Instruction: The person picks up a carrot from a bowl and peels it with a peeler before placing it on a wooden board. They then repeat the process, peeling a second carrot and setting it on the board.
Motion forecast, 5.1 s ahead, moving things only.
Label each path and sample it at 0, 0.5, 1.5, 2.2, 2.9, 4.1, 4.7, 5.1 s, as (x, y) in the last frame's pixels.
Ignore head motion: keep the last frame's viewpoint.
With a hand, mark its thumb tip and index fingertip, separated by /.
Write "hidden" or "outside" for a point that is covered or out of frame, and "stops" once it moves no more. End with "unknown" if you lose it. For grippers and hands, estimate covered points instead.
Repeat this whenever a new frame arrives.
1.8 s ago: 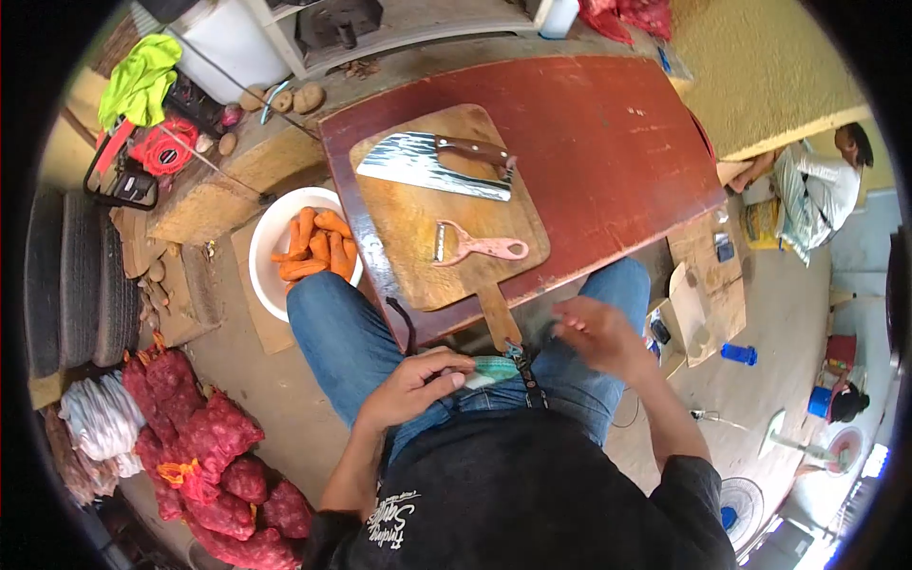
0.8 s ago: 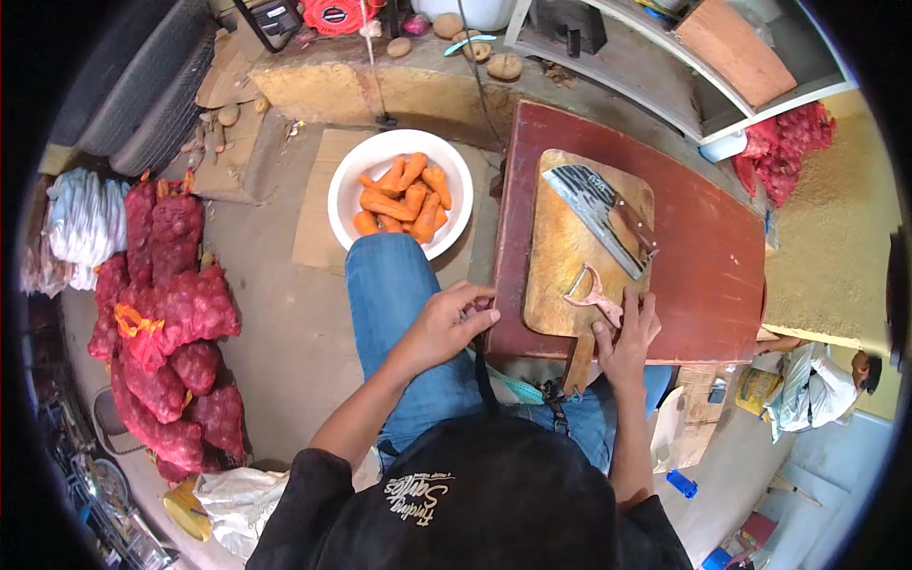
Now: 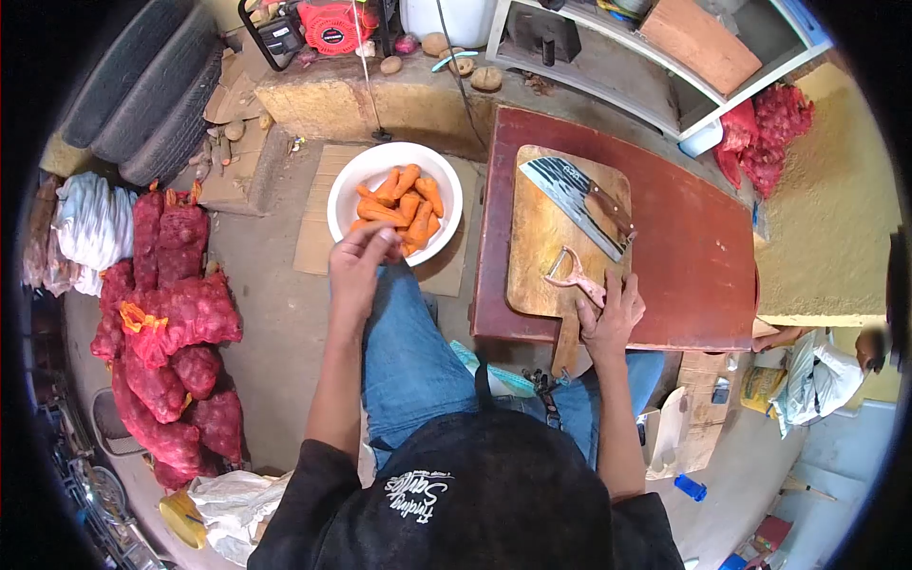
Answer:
long carrot: (379, 212) (379, 212) (379, 212) (379, 212) (395, 215) (384, 224) (399, 166) (437, 173)
left hand: (388, 233)/(394, 226) (344, 249)/(349, 250) (387, 272)/(392, 276) (385, 236)/(386, 209) (386, 235)/(397, 203) (375, 219)/(365, 193) (368, 170)/(339, 145) (403, 175)/(378, 154)
right hand: (579, 302)/(612, 272) (577, 299)/(609, 272) (573, 297)/(610, 271) (586, 294)/(596, 274) (586, 294)/(600, 278) (586, 298)/(601, 279) (593, 301)/(609, 283) (589, 353)/(623, 320)

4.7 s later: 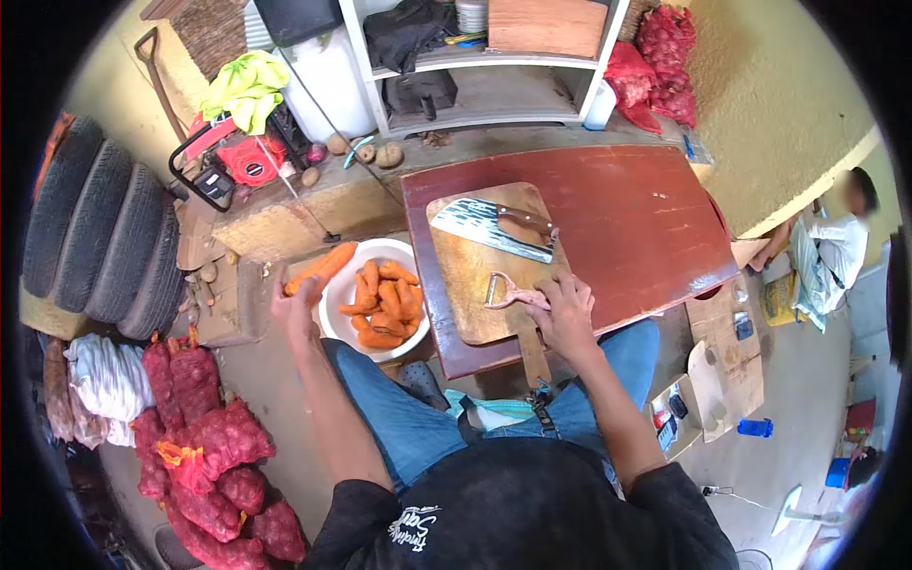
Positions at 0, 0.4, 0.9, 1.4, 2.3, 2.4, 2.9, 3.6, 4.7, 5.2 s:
white plastic bowl: (376, 299) (376, 299) (376, 299) (376, 299) (376, 299) (376, 299) (376, 299) (376, 299) (373, 302) (326, 296)
wooden cutting board: (496, 262) (496, 262) (543, 259) (569, 243) (585, 231) (582, 230) (593, 230) stops
pink peeler: (514, 294) (514, 294) (579, 284) (594, 268) (609, 264) stops
long carrot: (322, 268) (351, 264) (351, 259) (323, 259) (332, 253) (335, 251) (341, 251) (575, 229) (599, 224) (599, 224)
left hand: (310, 277)/(284, 264) (337, 272)/(316, 261) (335, 265)/(312, 257) (308, 268)/(290, 270) (312, 262)/(295, 261) (313, 261)/(295, 261) (327, 259)/(308, 255) (564, 235)/(537, 190) (341, 347)/(348, 348) (289, 346)/(295, 349)
right hand: (536, 307)/(544, 285) (549, 355)/(571, 311) (600, 347)/(612, 322) (597, 333)/(620, 317) (597, 331)/(624, 295) (594, 331)/(616, 294) (491, 412)/(492, 398) (575, 263)/(582, 222) (400, 264)/(404, 246) (359, 242)/(357, 237)

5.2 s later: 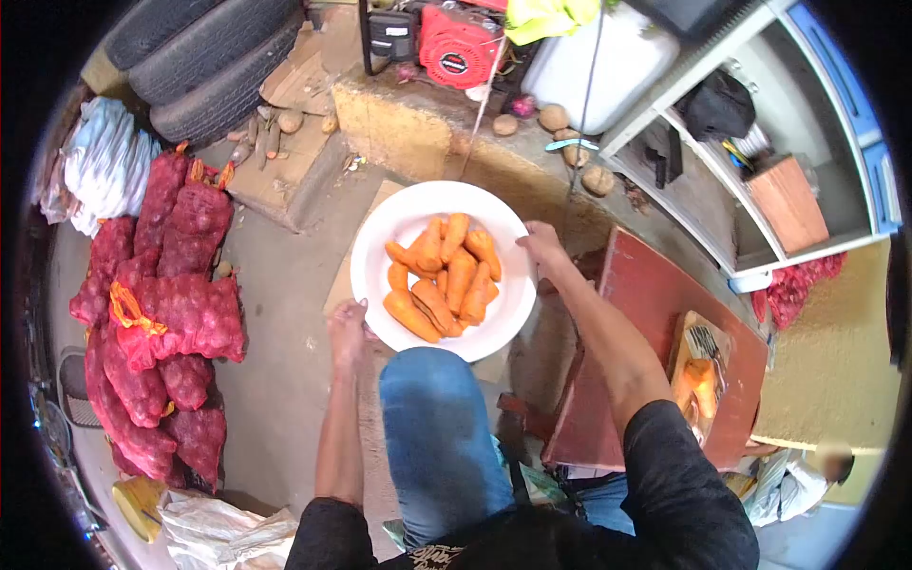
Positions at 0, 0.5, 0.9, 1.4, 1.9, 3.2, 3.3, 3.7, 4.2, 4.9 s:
white plastic bowl: (443, 271) (610, 291) (642, 369) (631, 368) (639, 368) (646, 371) stops
pink peeler: (683, 415) (683, 415) (683, 415) (683, 415) (683, 415) (683, 415) (683, 415) (679, 410) (680, 442) (657, 440)
thick tapered carrot: hidden hidden hidden hidden hidden hidden hidden hidden (686, 355) (665, 430)
left hand: (364, 300)/(370, 308) (453, 252)/(461, 260) (551, 336)/(548, 338) (549, 346)/(548, 347) (569, 362)/(570, 366) (699, 432)/(713, 404) (707, 424)/(726, 389) (695, 403)/(705, 372) (684, 379)/(707, 345) (685, 396)/(686, 400)
right hand: (516, 242)/(514, 232) (715, 282)/(715, 255) (725, 369)/(728, 346) (718, 379)/(722, 355) (719, 381)/(727, 360) (691, 464)/(705, 454) (693, 461)/(709, 452) (701, 448)/(710, 441) (690, 477)/(695, 476) (701, 509)/(711, 486)

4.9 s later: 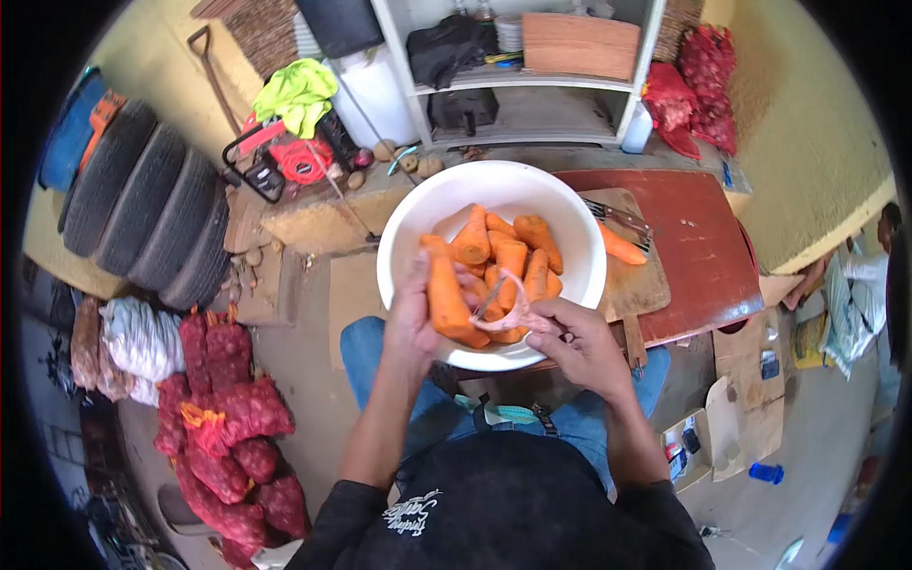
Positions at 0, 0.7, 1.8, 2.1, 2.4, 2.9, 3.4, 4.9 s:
pink peeler: (519, 312) (540, 283) (547, 219) (505, 255) (510, 256) (530, 228) (495, 257) (486, 262)
thick tapered carrot: (446, 289) (483, 302) (473, 291) (474, 292) (474, 297) (457, 292) (458, 289) (454, 283)
left hand: (424, 255)/(453, 258) (454, 299)/(485, 281) (445, 287)/(470, 275) (450, 287)/(469, 269) (452, 289)/(470, 270) (433, 282)/(461, 274) (433, 277)/(459, 266) (426, 278)/(451, 266)
right hand: (538, 342)/(535, 315) (571, 292)/(572, 266) (559, 198)/(563, 192) (511, 237)/(516, 222) (523, 224)/(527, 216) (535, 211)/(539, 203) (509, 227)/(516, 221) (506, 230)/(515, 220)

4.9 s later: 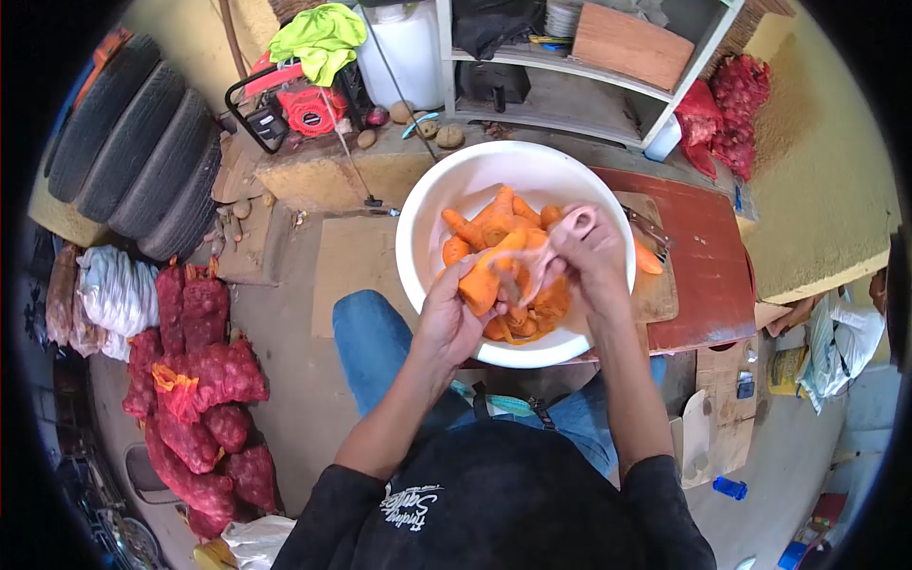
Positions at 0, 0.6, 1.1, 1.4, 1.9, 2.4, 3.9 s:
pink peeler: (539, 256) (590, 221) (552, 236) (531, 259) (489, 211) (276, 387) (283, 370)
thick tapered carrot: (492, 271) (488, 273) (484, 271) (492, 272) (391, 276) (279, 387) (287, 418)
left hand: (463, 262)/(489, 251) (462, 264)/(488, 250) (460, 270)/(485, 255) (468, 262)/(492, 249) (358, 283)/(390, 253) (261, 398)/(272, 372) (275, 429)/(287, 413)
right hand: (564, 225)/(571, 216) (613, 201)/(620, 194) (566, 221)/(576, 209) (545, 233)/(554, 219) (514, 197)/(509, 183) (268, 367)/(270, 356) (277, 352)/(280, 347)

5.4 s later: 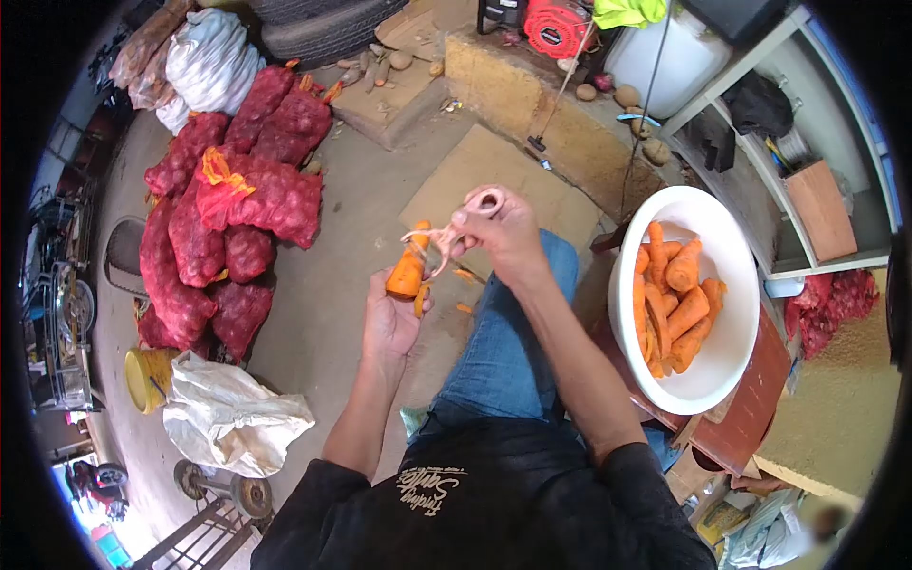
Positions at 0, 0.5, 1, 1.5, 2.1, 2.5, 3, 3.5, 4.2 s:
pink peeler: (449, 235) (630, 145) (660, 160) (649, 133) (643, 132) (626, 138) (666, 121) (618, 150) (659, 134)
thick tapered carrot: (410, 262) (544, 148) (596, 160) (588, 148) (597, 163) (589, 155) (596, 158) stops
left hand: (386, 267)/(413, 262) (512, 144)/(540, 145) (574, 152)/(595, 154) (559, 145)/(588, 148) (565, 151)/(596, 160) (561, 148)/(590, 152) (569, 149)/(589, 149) stops
right hand: (460, 212)/(468, 204) (651, 133)/(652, 125) (677, 149)/(676, 144) (667, 119)/(667, 117) (661, 116)/(660, 116) (652, 117)/(653, 116) (679, 111)/(682, 112) (645, 125)/(646, 125) (676, 122)/(680, 122)

